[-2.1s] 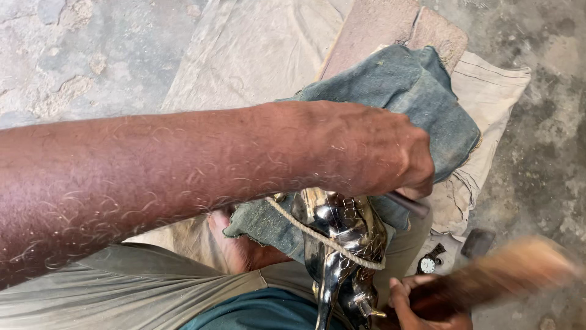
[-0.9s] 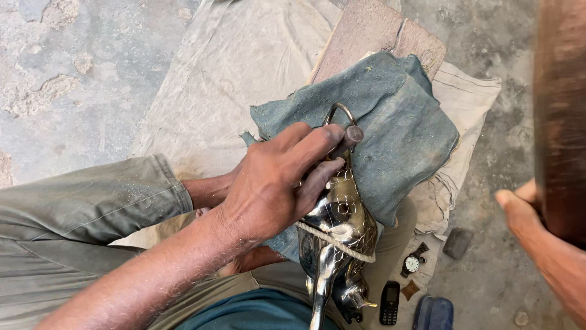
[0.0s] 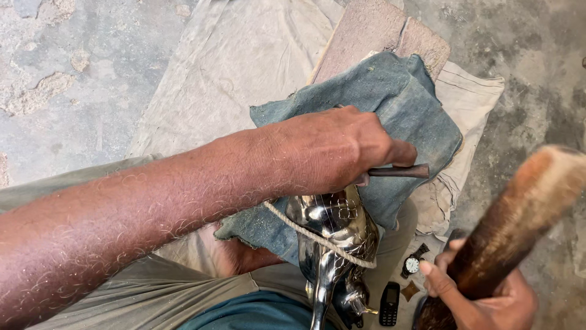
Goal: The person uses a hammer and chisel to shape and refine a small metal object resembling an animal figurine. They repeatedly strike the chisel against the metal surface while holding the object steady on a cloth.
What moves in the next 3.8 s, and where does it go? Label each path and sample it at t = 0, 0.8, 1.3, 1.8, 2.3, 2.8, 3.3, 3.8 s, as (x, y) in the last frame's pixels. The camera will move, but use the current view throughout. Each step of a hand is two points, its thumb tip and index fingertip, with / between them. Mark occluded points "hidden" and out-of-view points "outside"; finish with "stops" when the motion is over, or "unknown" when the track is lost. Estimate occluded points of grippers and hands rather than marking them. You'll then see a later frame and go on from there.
wooden mallet stick: (504, 234) (489, 281) (447, 273) (453, 255) (458, 237) (421, 254) (422, 240) (434, 210)
small metal chisel: (396, 171) (388, 203) (416, 185) (387, 159) (375, 177) (377, 197) (376, 194) (367, 172)
left hand: (370, 160)/(416, 156) (379, 179)/(410, 196) (384, 185)/(427, 170) (366, 180)/(398, 144) (352, 180)/(402, 167) (362, 171)/(398, 184) (367, 168)/(388, 178) (347, 175)/(381, 158)
right hand: (438, 272)/(456, 256) (407, 280)/(421, 276) (400, 256)/(413, 249) unknown

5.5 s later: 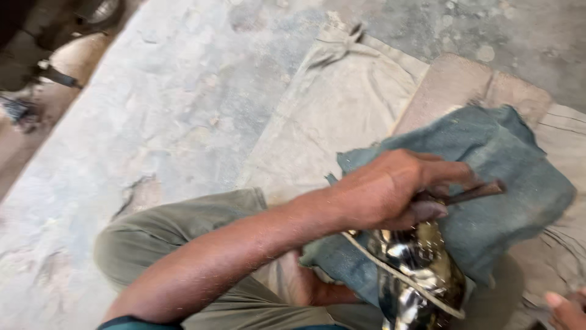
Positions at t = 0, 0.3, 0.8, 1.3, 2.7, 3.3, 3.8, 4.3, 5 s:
wooden mallet stick: (577, 307) outside outside outside outside outside outside outside outside
small metal chisel: (469, 194) (466, 204) (489, 223) (498, 224) (498, 273) (479, 280) (449, 185) (443, 178) (420, 173)
left hand: (446, 215)/(474, 183) (438, 221)/(472, 194) (451, 209)/(503, 201) (453, 204)/(517, 202) (478, 243)/(528, 269) (478, 255)/(482, 268) (436, 215)/(444, 183) (434, 212)/(436, 183) (419, 208)/(409, 183)
right hand: (529, 283)/(543, 276) (579, 316)/outside outside (571, 312)/outside outside (552, 309)/(583, 323) outside outside outside

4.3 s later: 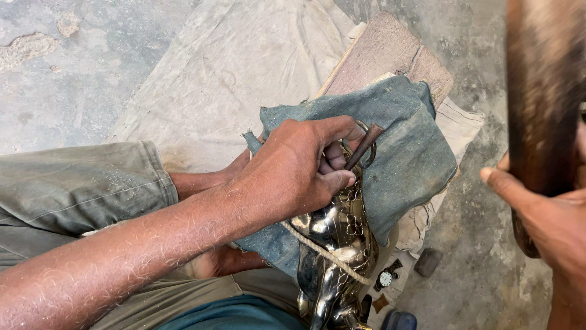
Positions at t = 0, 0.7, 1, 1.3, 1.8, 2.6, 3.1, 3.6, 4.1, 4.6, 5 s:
wooden mallet stick: (544, 110) (553, 106) (493, 103) (542, 126) (463, 187) outside (511, 241) (513, 245) outside (509, 240) (510, 274)
small metal chisel: (363, 148) (342, 141) (344, 154) (338, 157) (332, 165) (388, 180) (384, 198) (393, 205) (389, 202) (397, 201) (394, 200)
left hand: (351, 182)/(356, 153) (337, 177)/(329, 151) (331, 184)/(354, 143) (325, 184)/(344, 144) (323, 187)/(339, 155) (372, 170)/(397, 170) (368, 187)/(389, 190) (383, 181)/(393, 192) (373, 174)/(409, 188) (370, 195)/(419, 186) (362, 189)/(413, 181)
right hand: (491, 172)/(503, 165) (489, 166)/(502, 145) (483, 176)/(489, 146) (470, 191)/(484, 153) (466, 211)/(478, 170) (403, 252)/(427, 226) (357, 265)/(377, 244) (367, 267)/(387, 245) (401, 262)/(425, 250) (411, 267)/(434, 252) (435, 260)/(464, 251)

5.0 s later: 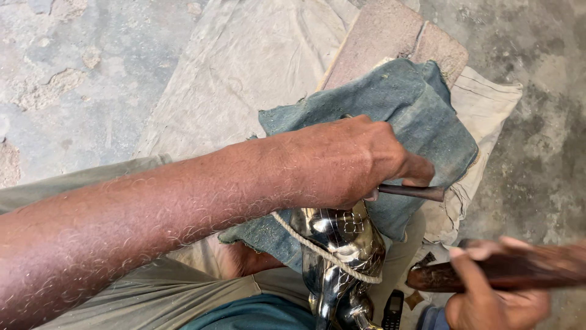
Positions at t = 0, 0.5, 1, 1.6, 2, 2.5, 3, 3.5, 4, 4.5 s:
wooden mallet stick: (508, 270) (442, 274) outside outside outside (366, 312) (370, 278) (463, 263) (538, 244) (502, 187)
small metal chisel: (408, 192) (250, 54) (274, 195) (284, 194) (288, 190) (280, 195) (350, 133) (419, 180) (421, 208) (408, 170)
shiny brass bull figurine: (342, 243) (342, 243) (342, 243) (335, 230) (332, 245) (336, 254) (347, 254) stops
left hand: (373, 182)/(427, 169) (263, 118)/(255, 76) (271, 230)/(274, 196) (285, 218)/(291, 184) (286, 214)/(302, 183) (272, 217)/(284, 192) (340, 175)/(344, 160) (389, 202)/(418, 173) (391, 208)/(437, 192) (386, 194)/(400, 165)
right hand: (466, 250)/(499, 240) (392, 289)/(407, 271) (379, 295)/(386, 271) (348, 285)/(351, 270) (290, 300)/(293, 291) (327, 289)/(328, 276) (356, 303)/(378, 267) (419, 290)/(432, 264) (454, 283)/(497, 243) (477, 224)/(486, 190)

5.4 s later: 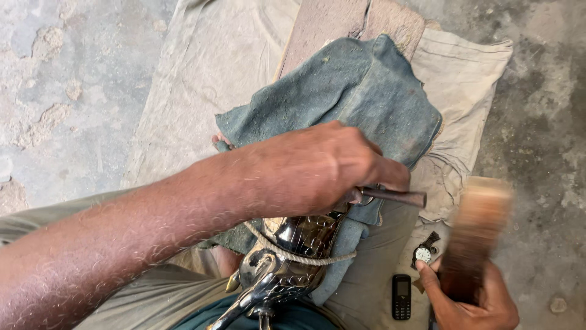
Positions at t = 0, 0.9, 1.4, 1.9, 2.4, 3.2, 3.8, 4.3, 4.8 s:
wooden mallet stick: (472, 243) (457, 113) (518, 170) (524, 251) (452, 280) (515, 305) (483, 288) (493, 322) (547, 172)
small metal chisel: (394, 196) (364, 151) (382, 162) (395, 193) (397, 233) (417, 208) (401, 216) (401, 216) (379, 161)
left hand: (372, 176)/(417, 176) (348, 186)/(358, 149) (360, 186)/(388, 145) (366, 175)/(410, 174) (392, 203)/(429, 225) (384, 209)/(422, 209) (366, 213)/(433, 218) (368, 206)/(416, 209) (350, 174)/(381, 147)
right hand: (439, 267)/(462, 258) (472, 182)/(481, 147) (468, 230)/(486, 210) (439, 270)/(449, 263) (407, 294)/(422, 288) (415, 279)/(427, 281) (413, 288)/(433, 287) (424, 291)/(452, 281) (471, 239)/(486, 196)

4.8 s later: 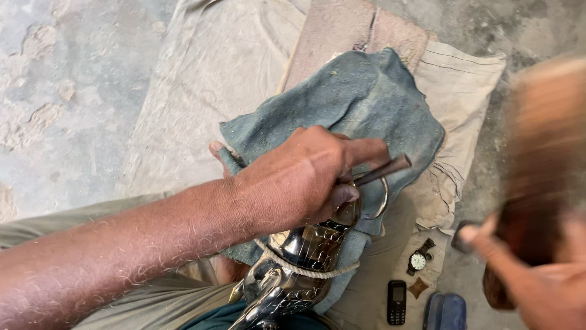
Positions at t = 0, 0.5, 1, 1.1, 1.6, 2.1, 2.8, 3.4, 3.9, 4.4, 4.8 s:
wooden mallet stick: (540, 183) (481, 88) (433, 139) (445, 103) (539, 246) (485, 224) (483, 256) (517, 247) (528, 107) (471, 106) (535, 219)
small metal chisel: (382, 171) (341, 155) (343, 156) (338, 156) (387, 158) (395, 175) (401, 216) (395, 175) (363, 147) (351, 155) (327, 143)
left hand: (353, 184)/(384, 158) (340, 192)/(334, 156) (340, 195)/(332, 161) (340, 195)/(326, 166) (364, 179)/(382, 137) (372, 199)/(409, 157) (372, 205)/(416, 205) (366, 187)/(400, 164) (346, 179)/(359, 142) (345, 191)/(346, 147) (342, 176)/(320, 148)
right hand: (467, 247)/(482, 205) (465, 181)/(448, 135) (470, 189)/(446, 137) (470, 181)/(454, 126) (525, 207)/(539, 185) (438, 265)/(456, 241) (422, 280)/(440, 266) (454, 246)/(470, 221) (471, 191)/(479, 145) (477, 177)/(485, 129) (523, 153)/(538, 149)

